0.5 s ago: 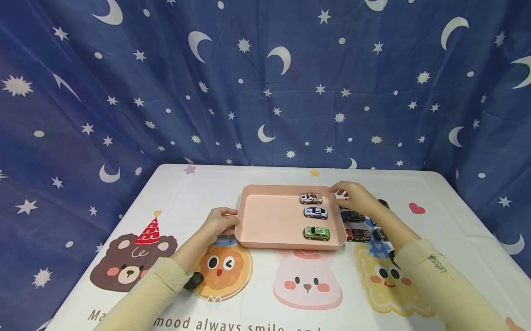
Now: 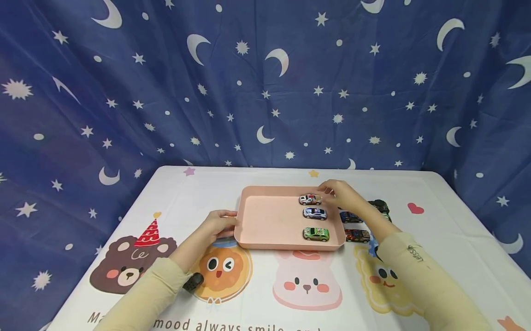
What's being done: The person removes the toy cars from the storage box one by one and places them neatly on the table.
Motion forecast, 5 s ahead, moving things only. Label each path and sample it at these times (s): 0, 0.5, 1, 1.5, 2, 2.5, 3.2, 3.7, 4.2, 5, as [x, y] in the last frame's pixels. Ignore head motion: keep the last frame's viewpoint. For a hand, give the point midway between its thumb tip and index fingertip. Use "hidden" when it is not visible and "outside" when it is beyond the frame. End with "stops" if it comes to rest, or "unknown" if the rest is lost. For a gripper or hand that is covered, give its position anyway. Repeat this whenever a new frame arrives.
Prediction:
white and red toy car: [309, 200] [309, 200] [309, 199] [309, 199] [309, 200] [310, 198] [312, 194] [326, 197] [349, 199] [381, 204]
right hand: [319, 195] [312, 196] [309, 199] [309, 201] [309, 200] [310, 198] [312, 194] [324, 197] [345, 201] [380, 205]

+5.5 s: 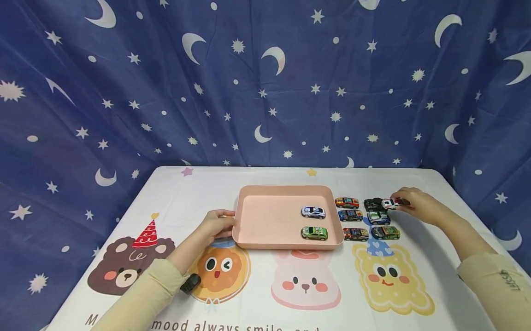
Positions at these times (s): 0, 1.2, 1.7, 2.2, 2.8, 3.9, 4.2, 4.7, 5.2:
white and red toy car: [395, 203] [404, 206] stops
right hand: [392, 205] [404, 206] [404, 207] [405, 206] [398, 196] [343, 195] [328, 198] [316, 205] [311, 211]

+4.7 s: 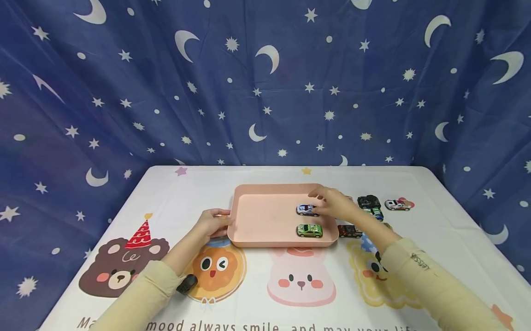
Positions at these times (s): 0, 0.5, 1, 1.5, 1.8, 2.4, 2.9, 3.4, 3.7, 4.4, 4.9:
white and blue toy car: [308, 211] [308, 210] [308, 210] [308, 209] [309, 209] [309, 210] [309, 208] [312, 209] [316, 209] [323, 207] [334, 209]
right hand: [310, 203] [306, 209] [307, 210] [306, 212] [306, 210] [307, 211] [307, 209] [310, 211] [313, 209] [320, 208] [330, 209]

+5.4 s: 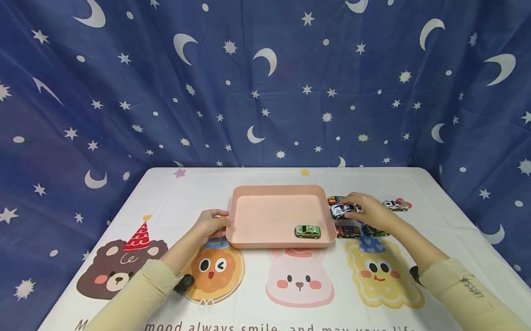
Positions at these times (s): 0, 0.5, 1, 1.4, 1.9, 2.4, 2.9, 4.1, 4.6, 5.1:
white and blue toy car: [345, 209] [360, 209] [377, 210] [391, 212] [398, 212] [400, 215] stops
right hand: [341, 209] [356, 209] [373, 211] [385, 212] [395, 213] [398, 215] [398, 216] [392, 211] [372, 204] [356, 202]

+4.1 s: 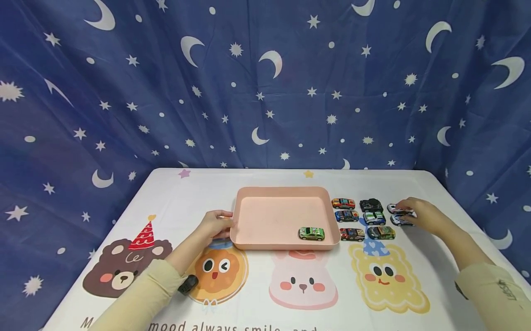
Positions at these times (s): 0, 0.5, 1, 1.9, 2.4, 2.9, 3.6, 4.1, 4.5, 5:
light green toy car: [312, 234] [312, 234] [312, 234] [312, 234] [312, 234] [312, 232] [311, 232] [312, 231] [314, 228] [322, 225]
right hand: [397, 214] [377, 207] [361, 204] [330, 211] [316, 217] [310, 227] [309, 233] [309, 233] [311, 229] [320, 227]

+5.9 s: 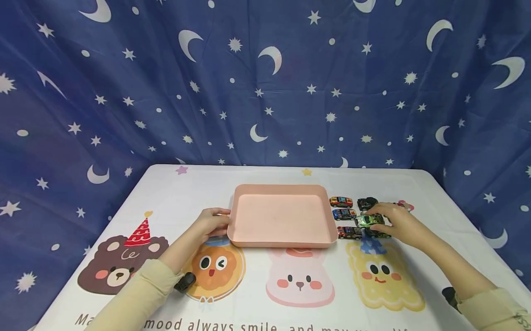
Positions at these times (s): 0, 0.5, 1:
light green toy car: [371, 221] [400, 224] hidden
right hand: [367, 221] [397, 225] unknown

